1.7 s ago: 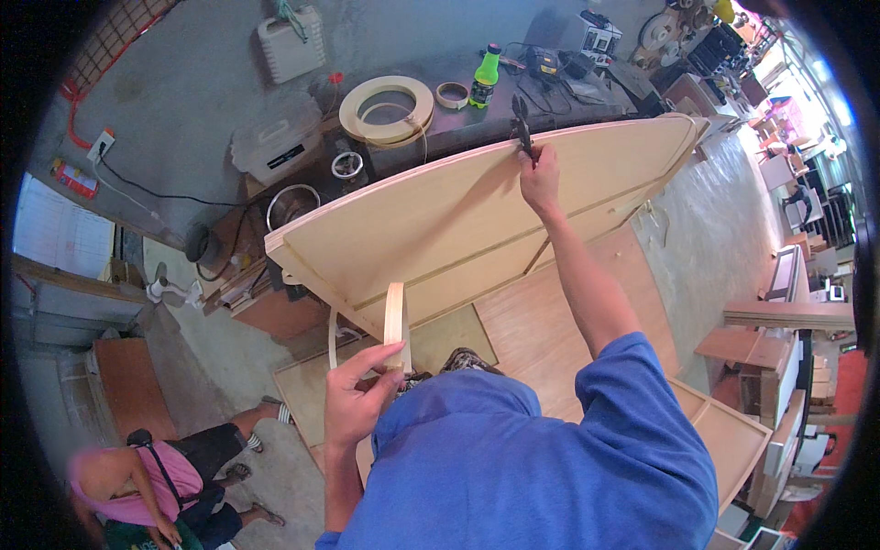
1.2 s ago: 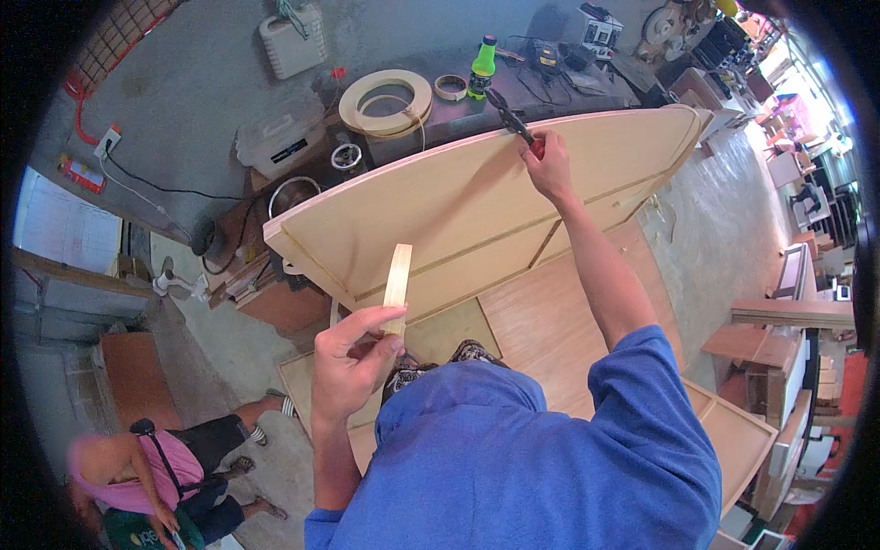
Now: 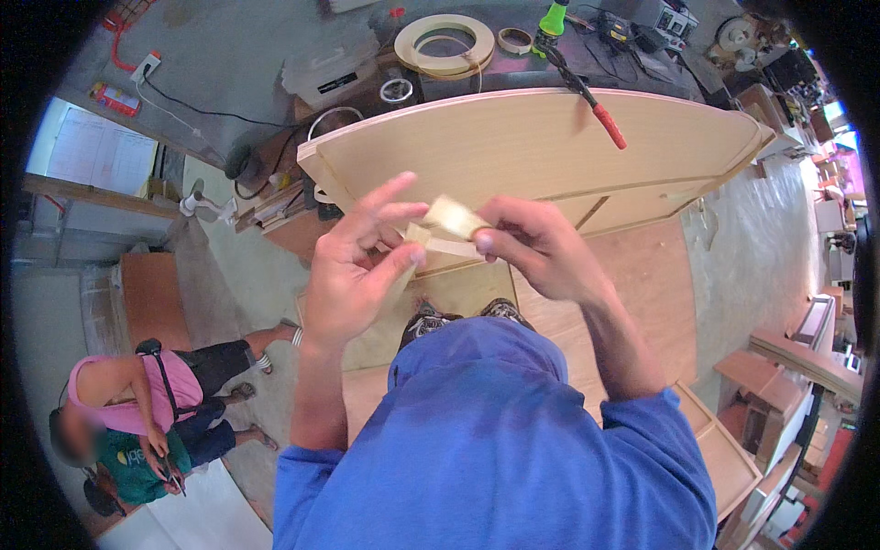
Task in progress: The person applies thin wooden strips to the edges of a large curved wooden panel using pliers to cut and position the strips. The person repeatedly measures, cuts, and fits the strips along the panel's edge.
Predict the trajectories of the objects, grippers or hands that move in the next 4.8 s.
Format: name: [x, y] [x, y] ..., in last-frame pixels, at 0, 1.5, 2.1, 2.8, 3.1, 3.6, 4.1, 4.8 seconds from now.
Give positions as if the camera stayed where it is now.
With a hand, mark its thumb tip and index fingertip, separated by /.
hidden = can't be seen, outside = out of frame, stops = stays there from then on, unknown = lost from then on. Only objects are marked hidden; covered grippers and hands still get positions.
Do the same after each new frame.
long wooden edging strip: [443, 231] [435, 269] [344, 340] [360, 349] [351, 351] [347, 345] [337, 313] [357, 292]
left hand: [421, 253]/[419, 211] [445, 284]/[430, 268] [330, 335]/[338, 328] [330, 339]/[324, 328] [320, 341]/[314, 337] [312, 336]/[305, 333] [315, 315]/[316, 299] [331, 286]/[334, 279]
right hand: [469, 245]/[465, 240] [479, 218]/[471, 209] [394, 307]/[391, 297] [490, 316]/[489, 302] [503, 313]/[502, 299] [502, 312]/[504, 300] [533, 302]/[533, 298] [547, 319]/[546, 318]

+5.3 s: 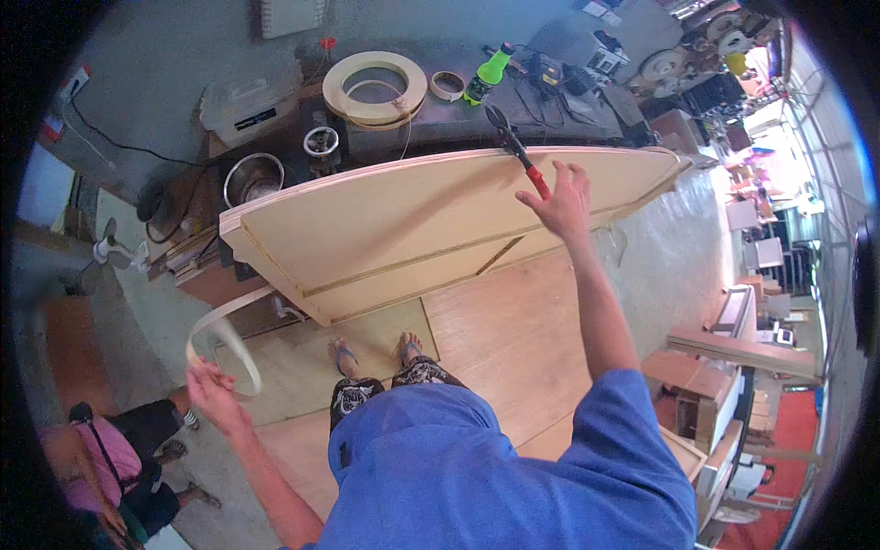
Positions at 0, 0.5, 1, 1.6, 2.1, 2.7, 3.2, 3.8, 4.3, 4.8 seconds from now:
red-handled snips: [520, 153] [562, 66] [420, 236] [310, 365] [274, 437] [274, 433] [271, 430] [277, 428] [279, 429] [314, 414]
long wooden edging strip: [197, 334] [175, 309] [203, 394] [214, 403] [212, 399] [212, 400] [212, 398] [217, 395] [216, 388] [212, 389]
left hand: [196, 363]/[205, 356] [172, 327]/[185, 330] [195, 413]/[207, 416] [213, 434]/[224, 440] [214, 432]/[229, 435] [215, 431]/[232, 436] [215, 429]/[234, 433] [220, 429]/[238, 436] [228, 434]/[231, 413] [237, 439]/[238, 415]
right hand: [531, 194]/[563, 165] [556, 118]/[564, 111] [537, 339]/[452, 206] [371, 415]/[329, 369] [321, 465]/[288, 438] [319, 461]/[283, 425] [316, 458]/[289, 434] [322, 448]/[292, 425] [328, 440]/[287, 418] [361, 436]/[310, 395]

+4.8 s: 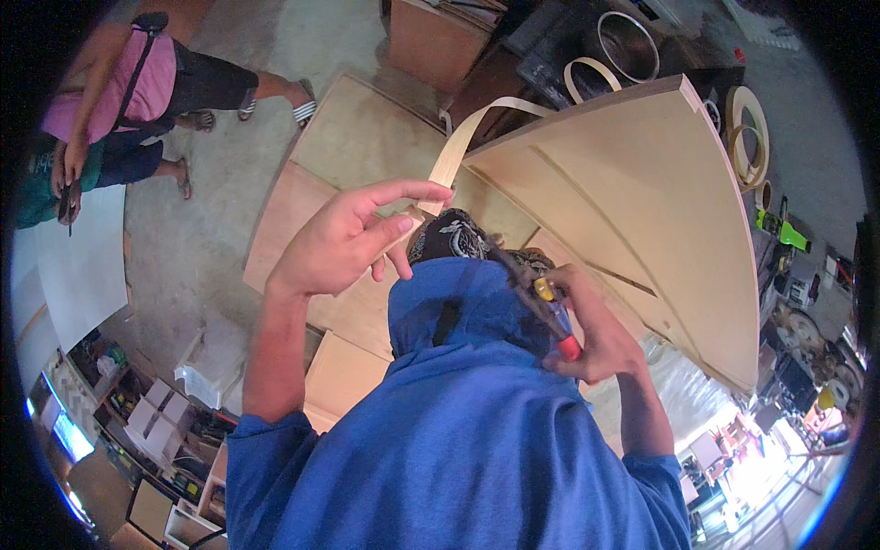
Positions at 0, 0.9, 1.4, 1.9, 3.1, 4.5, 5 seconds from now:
red-handled snips: [538, 298] [560, 69] [766, 54] [794, 300] [664, 443] [582, 464] [620, 466]
long wooden edging strip: [458, 142] [503, 88] [594, 2] hidden [715, 386] [628, 404] [644, 424]
short cut piece of wooden edging: [392, 241] hidden hidden hidden [644, 417] [609, 346] [656, 402]
left hand: [417, 225]/[447, 201] [437, 165]/[433, 127] outside unknown
right hand: [549, 359]/[541, 271] [530, 127]/[532, 84] unknown

